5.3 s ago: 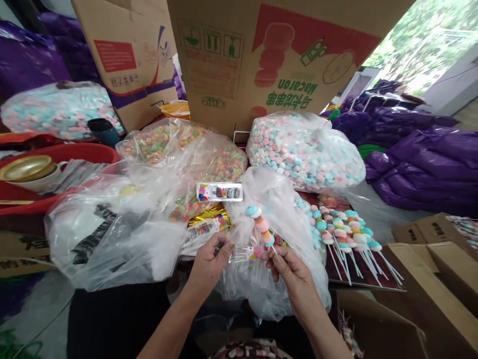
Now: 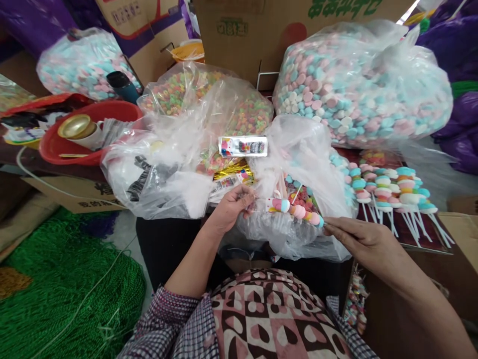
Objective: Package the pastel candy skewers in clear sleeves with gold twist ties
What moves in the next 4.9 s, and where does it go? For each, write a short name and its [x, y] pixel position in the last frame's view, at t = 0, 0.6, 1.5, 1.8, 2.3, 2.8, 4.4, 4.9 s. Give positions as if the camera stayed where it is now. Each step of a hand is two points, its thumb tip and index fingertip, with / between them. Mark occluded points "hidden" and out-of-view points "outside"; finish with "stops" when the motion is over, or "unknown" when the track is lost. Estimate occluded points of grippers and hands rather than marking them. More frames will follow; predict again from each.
pastel candy skewer: [302, 212] [301, 214] [303, 186] [311, 182] [280, 192] [318, 194] [351, 216] [322, 219]
clear printed sleeve: [266, 205] [270, 200] [270, 197] [277, 199] [273, 210] [264, 201] hidden [292, 227]
blue marshmallow piece: [285, 205] hidden hidden hidden hidden [299, 214] [303, 211] [293, 199]
left hand: [257, 194]/[251, 198] [257, 197]/[254, 202] [260, 194]/[256, 202] [264, 195]/[257, 200] [273, 205]/[269, 209] [256, 190]/[249, 195] [303, 215]/[296, 213] [294, 196]/[291, 198]
right hand: [329, 227]/[317, 225] [321, 228]/[315, 225] [295, 204]/[285, 205] [301, 203]/[293, 200] [281, 214]/[273, 216] [313, 220]/[306, 221] [371, 238]/[368, 236] [343, 240]/[340, 236]

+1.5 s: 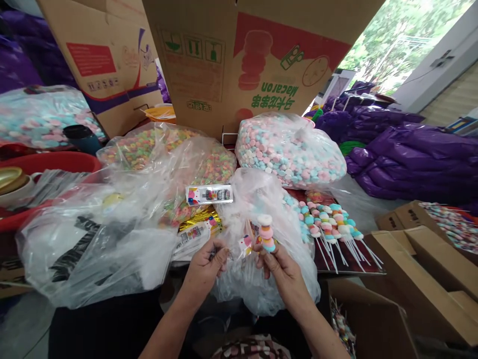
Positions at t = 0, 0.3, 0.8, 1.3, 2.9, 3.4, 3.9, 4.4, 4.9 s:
pastel candy skewer: [267, 234] [272, 230] [248, 243] [279, 242] [311, 258] [289, 265] [276, 265] [268, 264] [260, 255]
clear printed sleeve: [240, 249] [247, 250] [244, 264] [234, 255] hidden [264, 281] [264, 281] [264, 281] [260, 278]
blue marshmallow piece: hidden hidden hidden [268, 264] [274, 257] [262, 247] [259, 250] [254, 249] [247, 243]
left hand: [229, 248]/[226, 256] [232, 248]/[227, 255] [243, 258]/[240, 263] [223, 246]/[218, 250] [274, 262]/[268, 260] [261, 244]/[261, 245] [259, 252]/[258, 249] [255, 250]/[253, 248] [248, 247]/[246, 236]
right hand: [262, 254]/[254, 256] [267, 253]/[261, 249] [251, 269]/[244, 271] [280, 270]/[275, 272] [329, 279]/[329, 276] [309, 287]/[307, 282] [296, 286]/[295, 284] [285, 286]/[284, 285] [270, 273]/[271, 278]

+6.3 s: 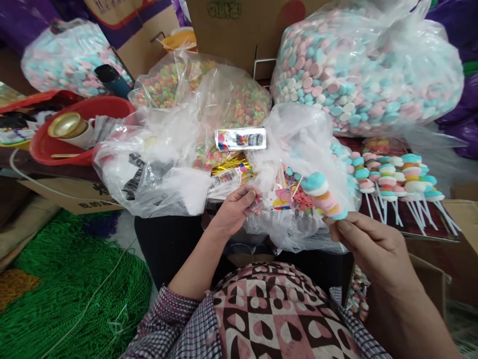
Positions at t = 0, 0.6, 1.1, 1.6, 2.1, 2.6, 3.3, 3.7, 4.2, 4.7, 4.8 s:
pastel candy skewer: [313, 188] [318, 216] [318, 206] [293, 186] [282, 180] [304, 170] [314, 208] [319, 217] [313, 226] [308, 222] [305, 226]
clear printed sleeve: [272, 199] [273, 207] [271, 201] [284, 216] [287, 212] [281, 203] [271, 198] [275, 208] [275, 211] [276, 214] [274, 216]
blue marshmallow piece: [302, 170] [295, 207] [297, 197] [283, 167] [272, 162] [300, 147] [294, 194] [297, 211] [293, 216] [286, 215] [283, 220]
left hand: [257, 192]/[258, 195] [260, 194]/[262, 199] [257, 190]/[257, 196] [274, 202]/[271, 211] [276, 208]/[273, 208] [266, 196]/[265, 206] [255, 193]/[257, 199] [261, 200]/[261, 207] [261, 203]/[262, 207] stops

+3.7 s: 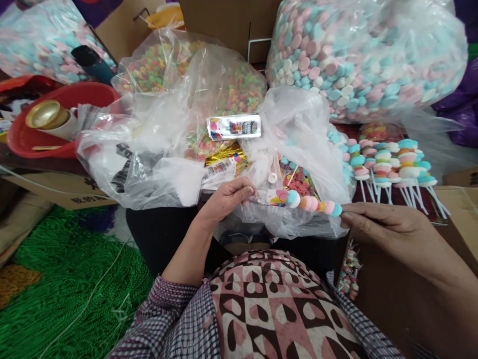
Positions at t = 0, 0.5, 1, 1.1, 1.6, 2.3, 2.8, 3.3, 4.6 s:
pastel candy skewer: [313, 204] [307, 214] [301, 210] [299, 214] [297, 208] [267, 183] [310, 153] [306, 167] [257, 140]
clear printed sleeve: [269, 196] [268, 200] [269, 203] [267, 205] [268, 196] [243, 210] hidden hidden hidden
clear printed sleeve: hidden hidden hidden hidden hidden hidden hidden [225, 164] [246, 169]
blue marshmallow piece: [291, 199] [287, 205] [281, 204] [277, 208] [279, 201] [254, 168] [308, 129] [303, 147] [245, 122]
left hand: [254, 188]/[254, 196] [255, 191]/[256, 196] [255, 193]/[258, 194] [256, 193]/[257, 195] [257, 185]/[257, 186] [206, 142]/[248, 135] [226, 147]/[241, 149] [211, 149]/[215, 149] [246, 168]/[248, 167]
right hand: [342, 218]/[337, 218] [334, 222]/[345, 239] [321, 222]/[318, 224] [321, 221]/[317, 219] [314, 215]/[329, 235] [278, 197]/[278, 210] [298, 179]/[298, 185] [299, 193]/[300, 195] [257, 164]/[262, 168]

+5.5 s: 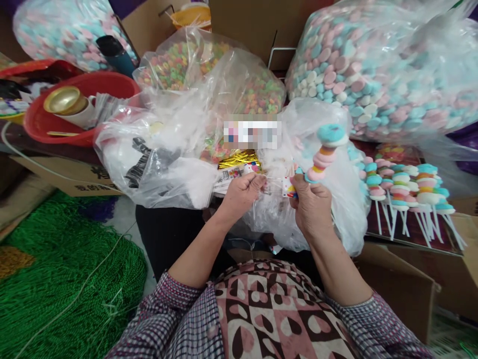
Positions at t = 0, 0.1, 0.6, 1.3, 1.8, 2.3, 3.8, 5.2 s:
pastel candy skewer: [323, 157] [328, 150] [326, 165] [322, 201] [319, 208] [315, 210] [296, 194] [286, 190]
clear printed sleeve: [276, 186] [276, 184] [268, 172] [279, 187] [279, 197] [282, 198] [263, 174] [260, 158]
blue marshmallow piece: [331, 133] [337, 125] [322, 142] [301, 192] [295, 202] [295, 202] [281, 178] hidden
left hand: [266, 175]/[260, 189] [265, 173]/[259, 190] [250, 165]/[252, 182] [266, 180]/[261, 195] [264, 183]/[254, 198] [269, 184]/[266, 193] [263, 201]/[272, 199] [281, 153]/[285, 161]
right hand: [295, 173]/[299, 192] [293, 172]/[295, 190] [320, 193]/[314, 202] [348, 216]/[341, 211] [349, 216]/[341, 216] [341, 218]/[341, 222] [314, 215]/[309, 212] [300, 212]/[292, 207]

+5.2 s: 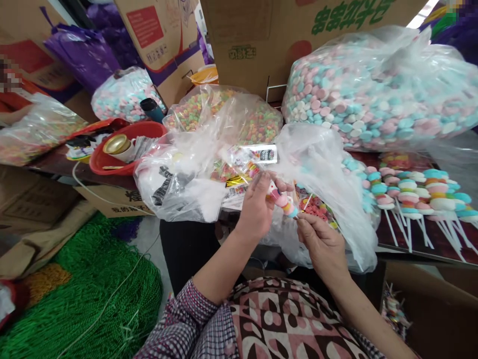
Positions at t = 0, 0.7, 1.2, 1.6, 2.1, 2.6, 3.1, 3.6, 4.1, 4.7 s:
pastel candy skewer: [282, 200] [272, 202] [261, 201] [273, 199] [267, 206] [261, 204] [256, 190] [255, 194] [252, 177] [250, 194]
clear printed sleeve: [255, 175] [248, 169] [240, 174] [239, 159] [243, 183] [242, 182] [243, 174] [245, 181] [247, 172] [241, 187]
blue marshmallow piece: hidden hidden [249, 185] [263, 184] [257, 191] [248, 188] [246, 184] [244, 180] [241, 159] hidden
left hand: [269, 170]/[276, 176] [263, 180]/[263, 170] [263, 181]/[262, 191] [254, 197]/[263, 179] [253, 177]/[261, 185] [257, 181]/[263, 189] [270, 191]/[274, 201] [262, 184]/[261, 192] [278, 195]/[275, 193] [259, 184]/[263, 185]
right hand: [298, 221]/[293, 217] [289, 219]/[285, 226] [278, 225]/[274, 224] [284, 225]/[279, 223] [288, 227]/[285, 232] [280, 225]/[281, 226] [277, 221]/[275, 231] [277, 220]/[275, 229] [274, 214]/[269, 217] [267, 218]/[264, 221]

